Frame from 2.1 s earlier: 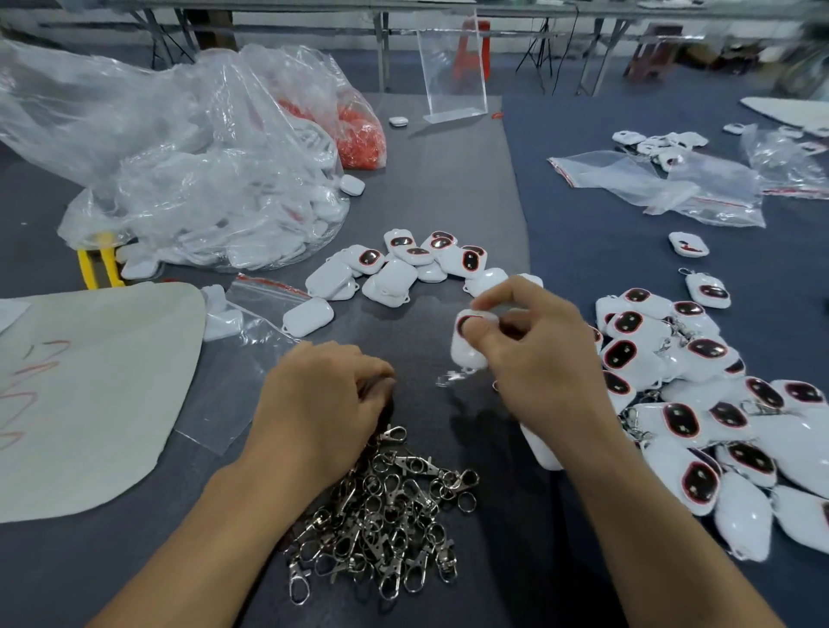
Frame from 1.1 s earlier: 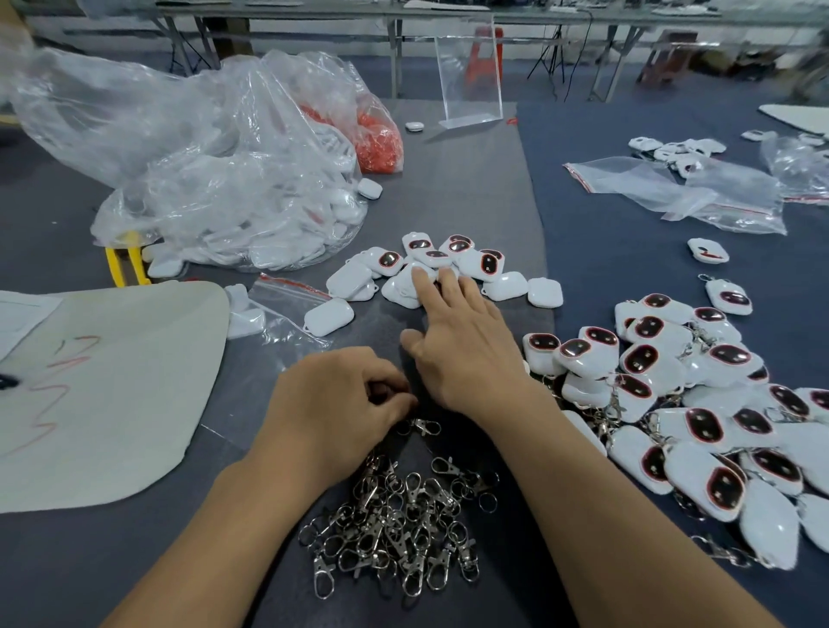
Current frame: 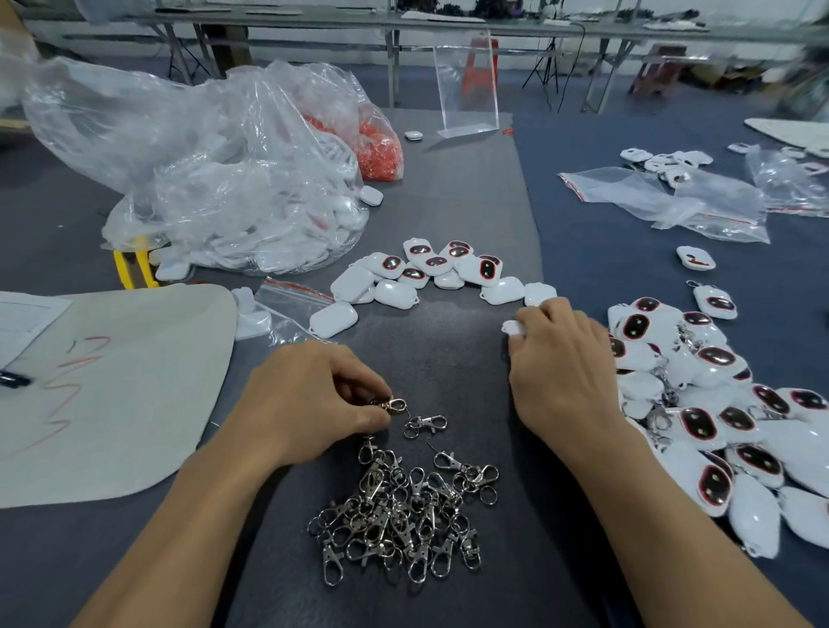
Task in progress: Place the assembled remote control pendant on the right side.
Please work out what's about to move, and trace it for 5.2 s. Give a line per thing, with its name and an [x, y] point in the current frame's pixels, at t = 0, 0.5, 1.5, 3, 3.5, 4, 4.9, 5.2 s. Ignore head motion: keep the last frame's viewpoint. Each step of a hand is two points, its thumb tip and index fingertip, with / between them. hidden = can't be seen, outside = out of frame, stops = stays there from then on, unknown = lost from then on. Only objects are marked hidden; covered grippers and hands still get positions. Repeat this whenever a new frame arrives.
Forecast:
white remote pendant: [517, 329] [434, 343] [457, 350] [442, 390] [447, 367] [450, 372] [455, 375] [459, 364]
metal swivel clasp: [392, 405] [411, 383] [417, 378] [400, 372] [416, 385] [421, 392] [422, 384] [442, 384]
left hand: [399, 420]/[402, 391] [397, 376]/[409, 360] [416, 375]/[423, 364] [396, 384]/[397, 380] [421, 403]/[425, 396] [419, 405]/[435, 394] [419, 385]/[423, 384] [443, 377]/[441, 357]
right hand: [522, 328]/[523, 330] [429, 339]/[423, 343] [418, 375]/[419, 374] [423, 419]/[409, 424] [447, 368]/[439, 362] [448, 372]/[428, 365] [453, 376]/[433, 375] [461, 365]/[433, 360]

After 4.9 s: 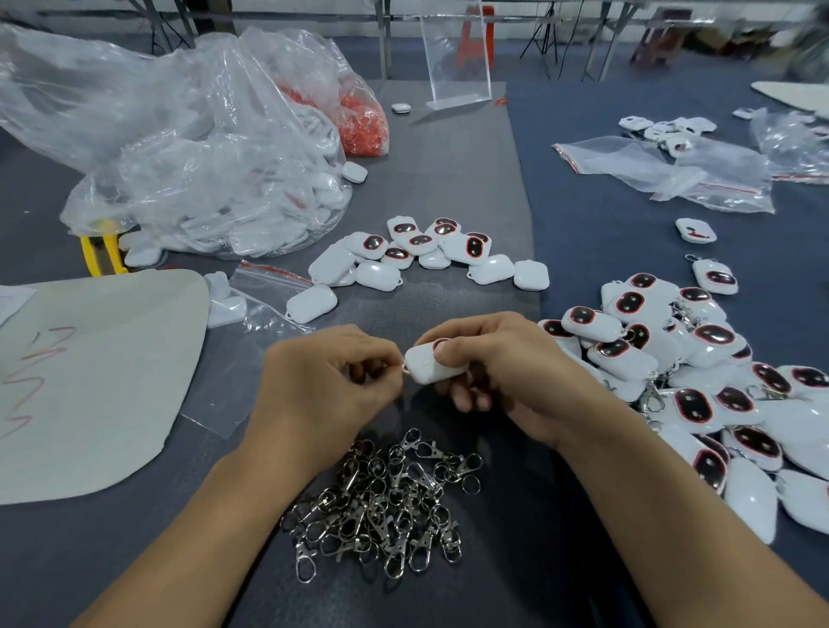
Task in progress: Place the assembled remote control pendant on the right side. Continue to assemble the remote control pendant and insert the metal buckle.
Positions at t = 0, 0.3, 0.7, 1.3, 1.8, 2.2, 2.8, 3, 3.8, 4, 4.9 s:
white remote pendant: [435, 360] [438, 348] [440, 349] [438, 352] [432, 341] [428, 340] [434, 324] [440, 322] [434, 332] [434, 339] [535, 328]
metal swivel clasp: [402, 370] [421, 370] [417, 367] [414, 384] [404, 347] [399, 363] [406, 349] [408, 342] [403, 380] [407, 363] hidden
left hand: [399, 371]/[403, 370] [422, 363]/[419, 341] [420, 360]/[420, 349] [431, 380]/[420, 364] [416, 360]/[421, 356] [403, 373]/[388, 398] [400, 344]/[418, 368] [409, 350]/[427, 332] [418, 350]/[426, 365] [412, 366]/[396, 396] [458, 483]/[469, 428]
right hand: [436, 361]/[415, 359] [443, 348]/[414, 345] [446, 351]/[413, 344] [442, 355]/[413, 349] [437, 345]/[410, 334] [426, 346]/[411, 333] [434, 331]/[416, 317] [441, 323]/[422, 309] [438, 328]/[417, 318] [436, 328]/[421, 320] [556, 338]/[531, 324]

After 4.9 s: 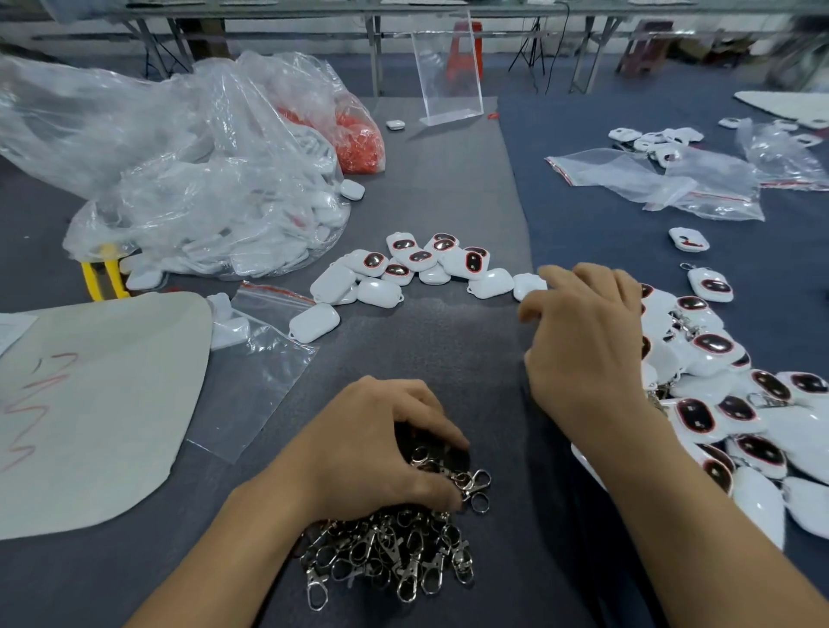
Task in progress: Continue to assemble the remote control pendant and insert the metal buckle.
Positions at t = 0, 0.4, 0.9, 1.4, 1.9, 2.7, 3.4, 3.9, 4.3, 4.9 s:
white remote pendant: [536, 348] [580, 342] stops
white remote pendant: [528, 286] [514, 306] [498, 329] [430, 358] [467, 366] [474, 367] [466, 365] [466, 371] [457, 362] [451, 374]
metal swivel clasp: hidden [457, 452] [430, 418] [405, 382] [419, 382] [421, 391] [416, 375] [422, 392] [422, 395] [423, 398]
left hand: [468, 502]/[476, 446] [453, 449]/[454, 442] [432, 417]/[435, 412] [402, 380]/[407, 375] [412, 387]/[419, 365] [418, 383]/[423, 383] [410, 381]/[420, 375] [416, 396]/[424, 396] [394, 396]/[391, 406] [429, 413]/[436, 400]
right hand: [559, 351]/[533, 338] [455, 320]/[499, 261] [504, 336]/[491, 314] [431, 368]/[435, 325] [421, 399]/[454, 369] [423, 377]/[422, 360] [421, 374]/[414, 378] [423, 386]/[416, 390] [445, 376]/[437, 357] [450, 371]/[437, 358]

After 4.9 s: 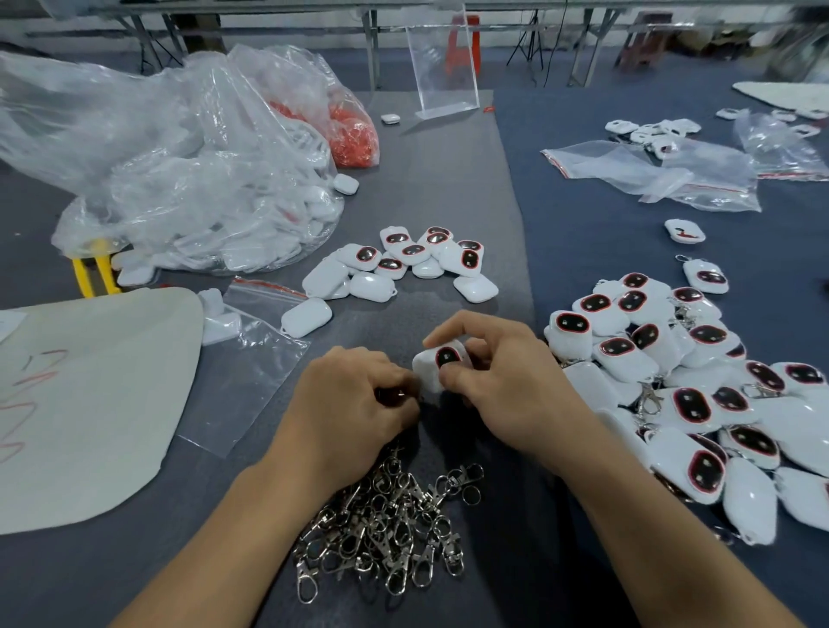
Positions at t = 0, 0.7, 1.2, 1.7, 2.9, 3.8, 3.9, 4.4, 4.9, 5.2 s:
white remote pendant: [440, 366] [439, 387] [449, 370] [441, 370] [435, 343] [437, 347] [438, 350] [438, 348] [458, 339] [558, 364]
metal swivel clasp: [414, 392] [417, 383] [420, 377] [412, 388] [408, 350] [418, 358] [417, 368] [421, 384] [416, 367] [552, 389]
left hand: [420, 406]/[428, 394] [420, 402]/[420, 393] [426, 384]/[425, 365] [418, 383]/[426, 380] [418, 359]/[429, 344] [427, 363]/[436, 378] [422, 373]/[411, 401] [425, 357]/[430, 353] [419, 375]/[405, 381] [416, 376]/[405, 387]
right hand: [442, 365]/[428, 351] [446, 383]/[430, 373] [460, 369]/[438, 356] [449, 370]/[432, 352] [443, 339]/[426, 323] [443, 340]/[420, 327] [447, 337]/[429, 321] [450, 341]/[429, 328] [468, 315]/[483, 319] [549, 328]/[539, 334]

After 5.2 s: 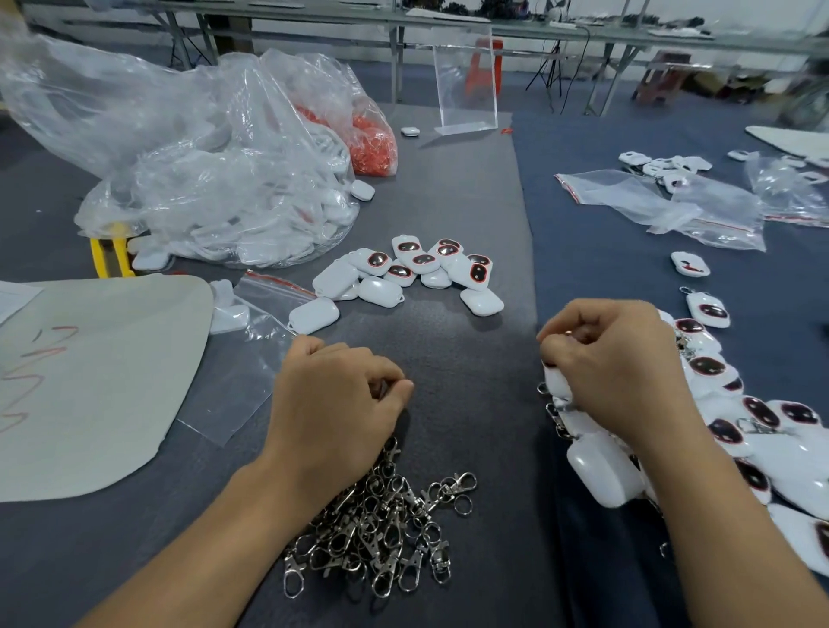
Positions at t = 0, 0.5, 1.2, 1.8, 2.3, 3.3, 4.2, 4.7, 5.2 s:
white remote pendant: [558, 379] [568, 385] [583, 393] stops
white remote pendant: [482, 302] [482, 302] [437, 338] [506, 337] [422, 350] [440, 356] [459, 356] [459, 369] [469, 363]
metal swivel clasp: hidden hidden hidden hidden [384, 354] [395, 390] [412, 352] [419, 376] [423, 376]
left hand: [418, 381]/[405, 391] [412, 389]/[401, 392] [427, 502]/[445, 458] [397, 355]/[398, 355] [381, 360]/[390, 329] [405, 355]/[413, 341] [410, 359]/[415, 343] [413, 374]/[424, 366] [422, 381]/[428, 370]
right hand: [551, 346]/[541, 350] [520, 365]/[484, 335] [452, 324]/[436, 327] [539, 324]/[512, 323] [424, 372]/[434, 347] [399, 376]/[405, 368] [417, 361]/[415, 358] [421, 372]/[420, 368] [431, 368]/[424, 366]

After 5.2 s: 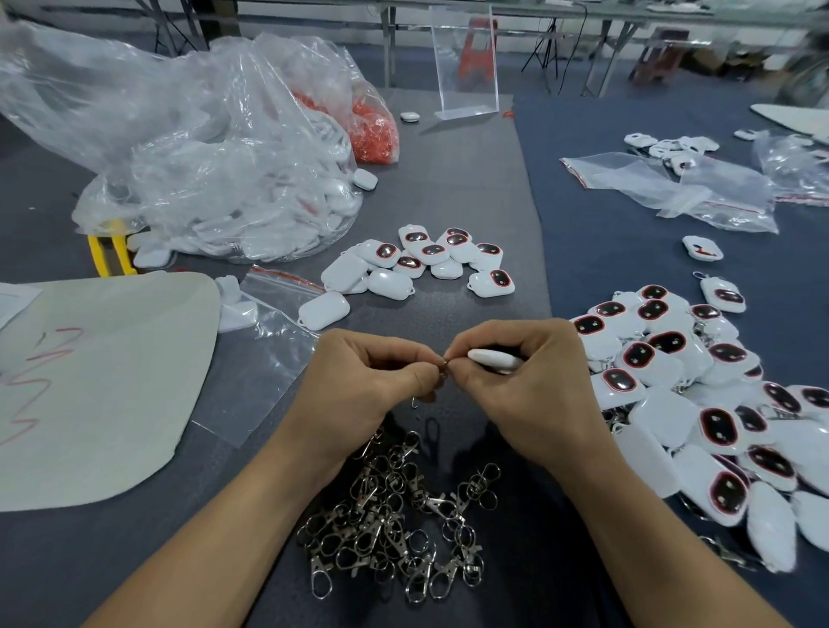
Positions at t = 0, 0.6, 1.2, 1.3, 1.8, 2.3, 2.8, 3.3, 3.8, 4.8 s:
white remote pendant: [494, 359] [486, 370] [467, 349] [458, 347] [453, 364] [451, 369] [469, 362] [468, 357] [455, 349] [458, 339]
metal swivel clasp: [442, 372] [436, 394] [411, 376] [410, 379] [429, 387] [426, 391] [429, 377] [441, 378] [435, 376] [424, 384]
left hand: [440, 377]/[448, 366] [427, 404]/[438, 396] [417, 383]/[409, 383] [428, 387]/[423, 384] [428, 393]/[449, 351] [424, 391]/[430, 383] [433, 385]/[439, 364] [443, 368]/[438, 368] [432, 367]/[432, 354] [443, 357]/[444, 347]
right hand: [450, 363]/[443, 362] [442, 378]/[438, 378] [459, 359]/[462, 347] [463, 350]/[457, 345] [455, 355]/[439, 350] [457, 356]/[441, 359] [467, 359]/[453, 351] [468, 359]/[449, 347] [455, 349]/[442, 332] [456, 343]/[444, 321]

